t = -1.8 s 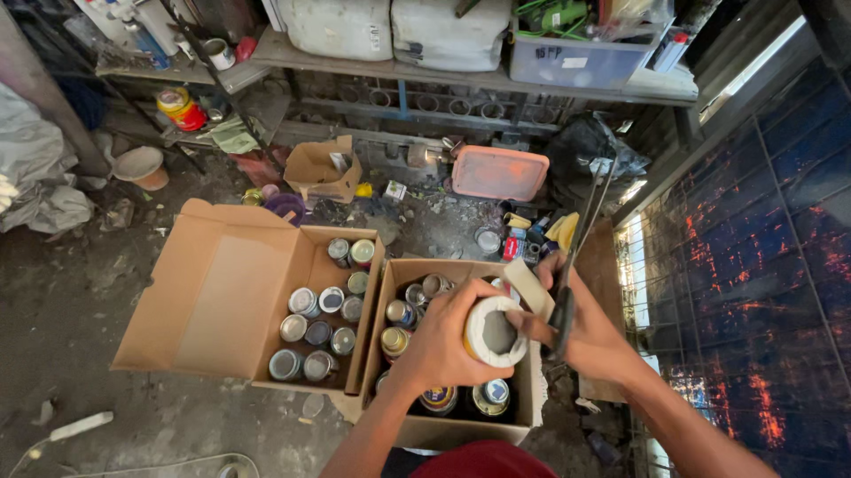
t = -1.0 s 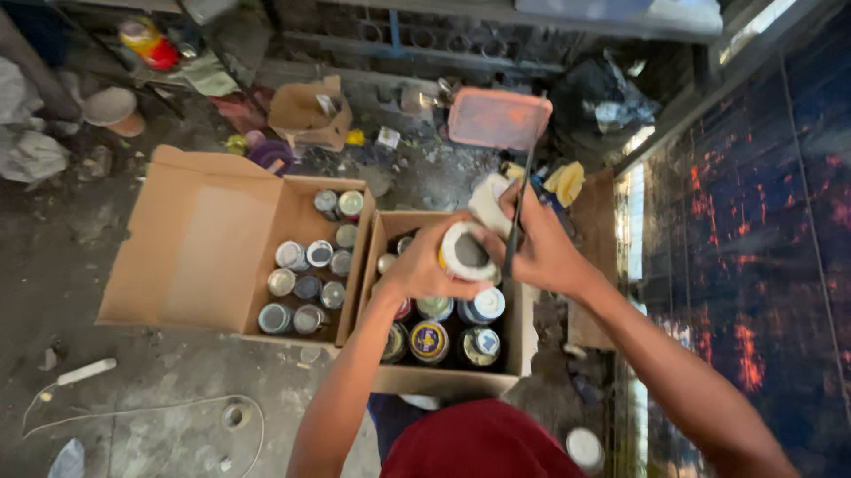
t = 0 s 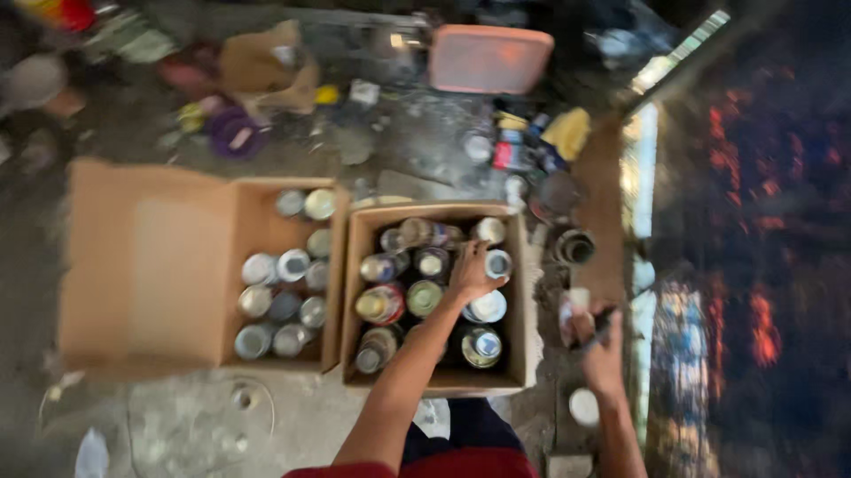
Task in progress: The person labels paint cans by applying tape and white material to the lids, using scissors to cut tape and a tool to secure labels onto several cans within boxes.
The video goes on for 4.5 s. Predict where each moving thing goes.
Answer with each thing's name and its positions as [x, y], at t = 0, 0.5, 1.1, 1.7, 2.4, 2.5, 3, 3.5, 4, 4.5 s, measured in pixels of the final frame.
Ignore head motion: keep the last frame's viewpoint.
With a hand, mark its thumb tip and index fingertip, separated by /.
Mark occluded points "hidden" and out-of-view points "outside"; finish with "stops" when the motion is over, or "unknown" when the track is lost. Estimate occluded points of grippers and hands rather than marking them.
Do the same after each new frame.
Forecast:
purple-labelled paint can: [290, 203] [290, 203] [270, 214] [278, 301] [418, 281] [427, 281] [430, 277] [401, 272] [424, 296] [415, 348]
roll of masking tape: [574, 316] [421, 273] [338, 291] [360, 296] [519, 289] [527, 292] [551, 268] [528, 304] [536, 311] [579, 316]
large black-handled scissors: [605, 323] [466, 291] [398, 304] [438, 322] [601, 321] [589, 338] [502, 314] [552, 317] [513, 362] [496, 340]
left hand: [506, 278]/[489, 238] [291, 232]/[257, 214] [289, 220]/[256, 205] [282, 313]/[269, 245] [442, 307]/[406, 224] [461, 321]/[411, 224] [461, 294]/[420, 228] [454, 310]/[393, 213] [453, 331]/[413, 251] [457, 361]/[430, 279]
right hand: [579, 312]/[590, 312] [411, 308]/[444, 288] [336, 319]/[366, 305] [347, 328]/[393, 313] [506, 346]/[560, 318] [507, 358]/[562, 326] [555, 354]/[526, 285] [524, 376]/[549, 295] [555, 416]/[529, 348] [563, 389]/[544, 306]

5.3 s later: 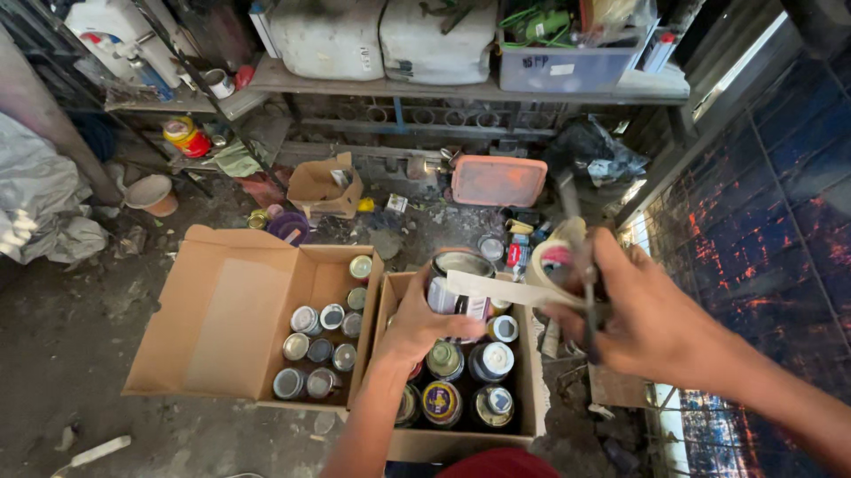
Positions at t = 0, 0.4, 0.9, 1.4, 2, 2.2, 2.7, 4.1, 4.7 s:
purple-labelled paint can: [460, 289] [478, 289] [474, 277] [484, 282] [485, 307] [480, 309] [479, 291] [493, 255] [473, 245]
roll of masking tape: [560, 266] [573, 275] [624, 263] [596, 269] [579, 283] [572, 279] [580, 297] [580, 269] [614, 257]
large black-handled scissors: [585, 270] [583, 279] [604, 292] [593, 285] [606, 272] [593, 269] [594, 294] [578, 236] [589, 314]
left hand: [473, 322]/[475, 269] [486, 310]/[486, 275] [500, 306]/[485, 259] [505, 315]/[495, 268] [485, 324]/[488, 290] [482, 334]/[488, 288] [507, 334]/[486, 274] [516, 290]/[476, 232] [485, 253]/[457, 231]
right hand: [559, 319]/[583, 267] [578, 318]/[600, 270] [621, 323]/[626, 275] [597, 318]/[612, 273] [576, 314]/[608, 272] [568, 307]/[601, 255] [586, 329]/[614, 294] [562, 273]/[593, 236] [618, 340]/[612, 280]

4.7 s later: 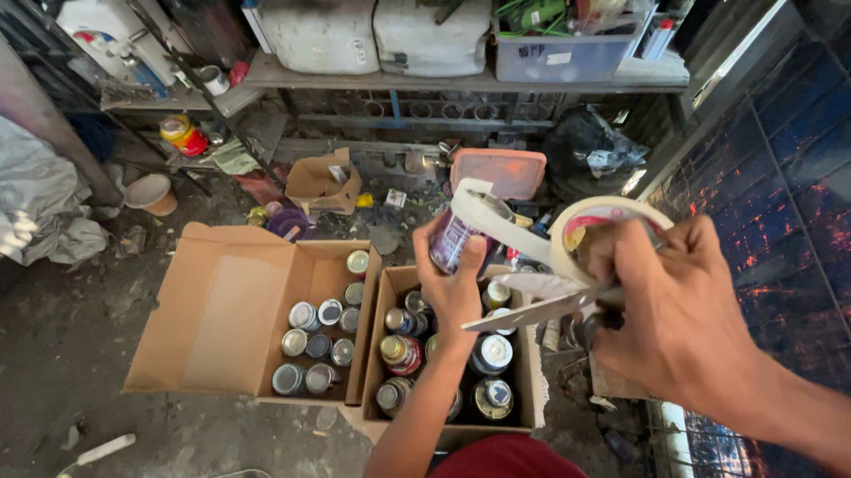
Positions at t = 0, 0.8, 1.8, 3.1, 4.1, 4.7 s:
purple-labelled paint can: [465, 231] [476, 223] [491, 235] [490, 240] [510, 249] [502, 245]
roll of masking tape: [608, 239] [583, 222] [586, 233] [593, 253] [600, 229] [603, 225]
large black-handled scissors: [582, 297] [580, 261] [591, 283] [587, 306] [581, 262] [590, 264]
left hand: [477, 238]/[450, 217] [480, 251]/[460, 224] [458, 267]/[474, 226] [528, 283]/[490, 226] [523, 286]/[519, 241] [526, 278]/[514, 235]
right hand: [612, 323]/[604, 262] [595, 295]/[601, 242] [616, 323]/[619, 259] [619, 333]/[628, 269] [614, 288]/[626, 233] [621, 289]/[632, 232]

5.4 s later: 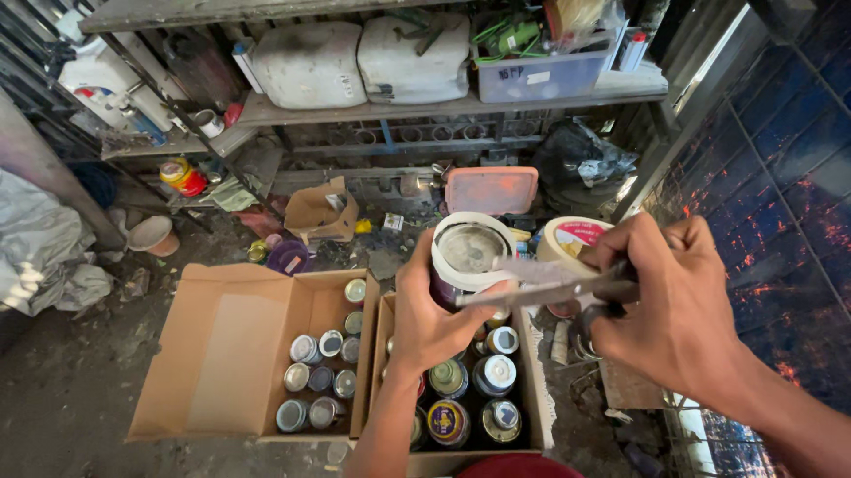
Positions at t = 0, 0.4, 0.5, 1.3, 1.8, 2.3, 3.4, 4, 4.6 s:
purple-labelled paint can: [472, 262] [476, 271] [473, 270] [468, 258] [457, 233] [479, 228] [463, 249] [432, 287] [436, 288]
roll of masking tape: [574, 248] [574, 259] [570, 257] [524, 321] [491, 301] [503, 307] [513, 273] [499, 281] [510, 323]
large black-handled scissors: [580, 287] [571, 298] [571, 291] [604, 284] [588, 281] [596, 294] [608, 279] [583, 301] [568, 306]
left hand: [508, 290]/[479, 241] [515, 306]/[489, 250] [509, 304]/[487, 249] [509, 294]/[472, 222] [492, 275]/[460, 191] [514, 271]/[492, 185] [505, 279]/[455, 209] [471, 305]/[421, 251] [476, 312]/[429, 247]
right hand: [605, 310]/[608, 258] [599, 323]/[606, 270] [606, 324]/[606, 271] [558, 343]/[557, 233] [618, 340]/[623, 263] [576, 335]/[611, 245] [521, 282]/[568, 289] [507, 304]/[554, 299] [506, 333]/[546, 322]

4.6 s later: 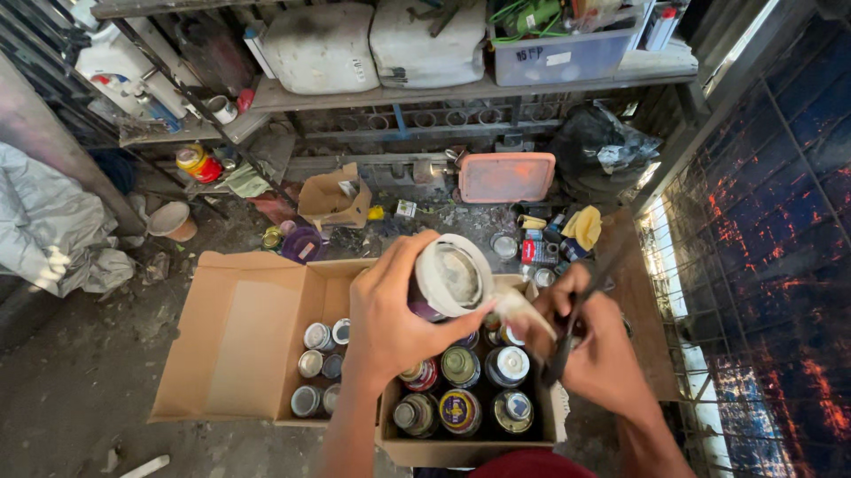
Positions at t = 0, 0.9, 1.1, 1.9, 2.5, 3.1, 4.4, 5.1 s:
purple-labelled paint can: [448, 279] [360, 262] [433, 294] [464, 307] [463, 314] [468, 316] [468, 329] [481, 341]
roll of masking tape: [524, 316] [558, 303] [558, 289] [512, 277] [511, 273] [525, 279] [514, 292] [525, 293]
large black-handled scissors: [585, 299] [639, 302] [639, 297] [575, 283] [564, 260] [575, 262] [549, 267] [563, 274]
left hand: [489, 304]/[442, 237] [415, 286]/[371, 237] [476, 333]/[449, 272] [501, 351]/[469, 268] [493, 366]/[477, 284] [493, 377]/[485, 284] [497, 366]/[486, 293] [502, 389]/[502, 308]
right hand: [519, 326]/[562, 316] [567, 295]/[611, 300] [566, 292]/[610, 297] [498, 323]/[545, 278] [514, 309]/[536, 265] [506, 311]/[540, 264] [504, 335]/[522, 288] [513, 332]/[526, 286]

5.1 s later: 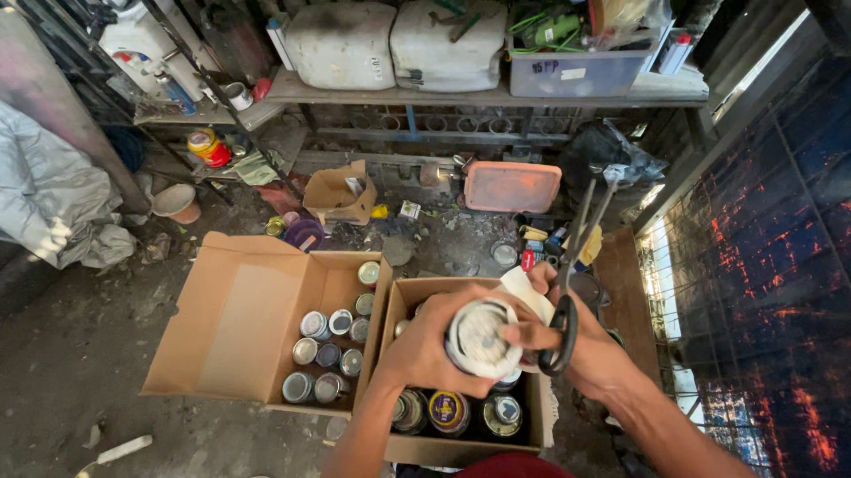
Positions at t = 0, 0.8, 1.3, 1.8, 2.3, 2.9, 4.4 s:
purple-labelled paint can: [483, 339] [492, 357] [493, 361] [486, 323] [485, 330] [493, 338] [496, 365]
roll of masking tape: [528, 295] [533, 306] [534, 316] [535, 301] [526, 293] [531, 302] [512, 300]
large black-handled scissors: [566, 279] [572, 280] [578, 292] [577, 285] [562, 280] [587, 280] [550, 279]
left hand: [500, 386]/[506, 308] [506, 408]/[500, 320] [498, 413]/[503, 325] [504, 373]/[490, 286] [478, 368]/[480, 299] [476, 374]/[495, 304] [466, 382]/[508, 328]
right hand: [514, 331]/[529, 289] [532, 356]/[542, 295] [528, 363]/[544, 308] [530, 326]/[554, 301] [511, 320]/[537, 293] [545, 298]/[557, 290] [514, 330]/[532, 294]

